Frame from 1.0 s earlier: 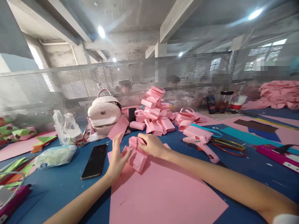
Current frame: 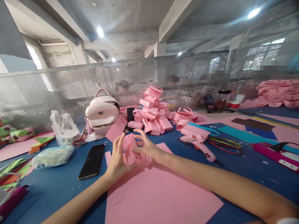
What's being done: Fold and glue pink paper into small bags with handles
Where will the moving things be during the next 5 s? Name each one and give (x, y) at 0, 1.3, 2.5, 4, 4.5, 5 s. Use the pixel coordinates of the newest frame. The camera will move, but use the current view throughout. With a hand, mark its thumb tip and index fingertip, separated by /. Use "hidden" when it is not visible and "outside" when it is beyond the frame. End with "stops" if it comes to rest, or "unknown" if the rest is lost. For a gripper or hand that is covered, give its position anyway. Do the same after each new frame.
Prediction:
left hand: (138, 161)/(124, 134) (138, 160)/(132, 147) (137, 159)/(130, 139) (137, 159)/(131, 139) (137, 158)/(129, 137) (136, 160)/(131, 142)
right hand: (130, 149)/(134, 132) (134, 140)/(132, 133) (134, 142)/(135, 124) (134, 144)/(133, 130) (135, 142)/(131, 130) (134, 143)/(131, 131)

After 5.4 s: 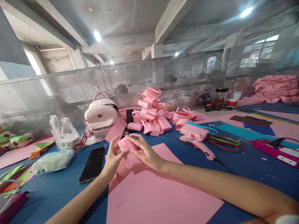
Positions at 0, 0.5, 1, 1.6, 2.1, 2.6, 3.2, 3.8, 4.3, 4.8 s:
small pink paper bag with handle: (128, 150) (127, 149) (128, 149) (139, 147) (138, 147) (136, 151) (131, 194) (169, 96) (177, 111) (177, 111)
left hand: (128, 147)/(123, 136) (126, 145)/(125, 141) (126, 145)/(124, 142) (135, 156)/(132, 144) (135, 156)/(131, 144) (136, 160)/(133, 146) (135, 160)/(134, 148) (132, 155)/(134, 145) (132, 155)/(135, 149) (126, 181)/(130, 181)
right hand: (132, 150)/(126, 137) (133, 145)/(131, 130) (136, 135)/(134, 128) (136, 132)/(134, 127) (136, 132)/(133, 127) (134, 136)/(131, 131) (132, 172)/(123, 171) (165, 81)/(163, 81) (143, 135)/(139, 132) outside

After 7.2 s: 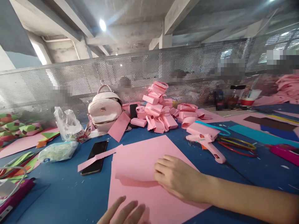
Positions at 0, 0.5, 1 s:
large pink paper sheet: (149, 177) (150, 174) (149, 163)
right hand: (162, 182)/(163, 184) (161, 175)/(162, 177) (159, 163)/(160, 165)

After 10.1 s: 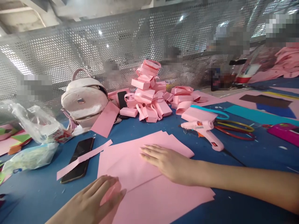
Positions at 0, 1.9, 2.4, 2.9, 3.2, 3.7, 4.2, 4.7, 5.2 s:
large pink paper sheet: (143, 163) (141, 166) (143, 166) (143, 165) (141, 164) (143, 180) (137, 178) (134, 167) (133, 168)
left hand: (101, 207)/(129, 190) (134, 195)/(152, 182) unknown
right hand: (159, 165)/(140, 157) (152, 152)/(144, 137) (155, 165)/(140, 148) (155, 180)/(141, 159) (157, 192)/(141, 168) (156, 165)/(142, 165) (151, 175)/(137, 181) (146, 168)/(129, 165) (139, 134)/(139, 130)

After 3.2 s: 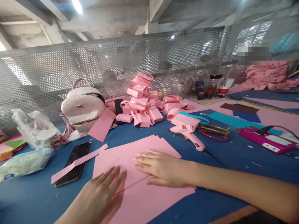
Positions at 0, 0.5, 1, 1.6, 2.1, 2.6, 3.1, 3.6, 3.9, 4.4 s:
large pink paper sheet: (134, 163) (135, 175) (129, 172) (127, 164) (127, 165) (129, 167) (129, 170) (129, 173) (129, 176) (128, 179)
left hand: (114, 190)/(126, 173) (111, 184)/(121, 167) (119, 153)/(128, 150) (119, 153)/(125, 148) (118, 155)/(123, 149) (120, 157)/(124, 148) (121, 156)/(123, 164) (121, 156)/(110, 171) (122, 159)/(110, 173) (123, 162)/(110, 177)
right hand: (146, 186)/(134, 166) (146, 161)/(134, 163) (141, 169)/(129, 175) (137, 164)/(123, 162) (132, 135)/(133, 132) (128, 152)/(131, 139) (127, 158)/(129, 150) (132, 140)/(136, 143) (132, 137)/(137, 140) (135, 134)/(138, 137)

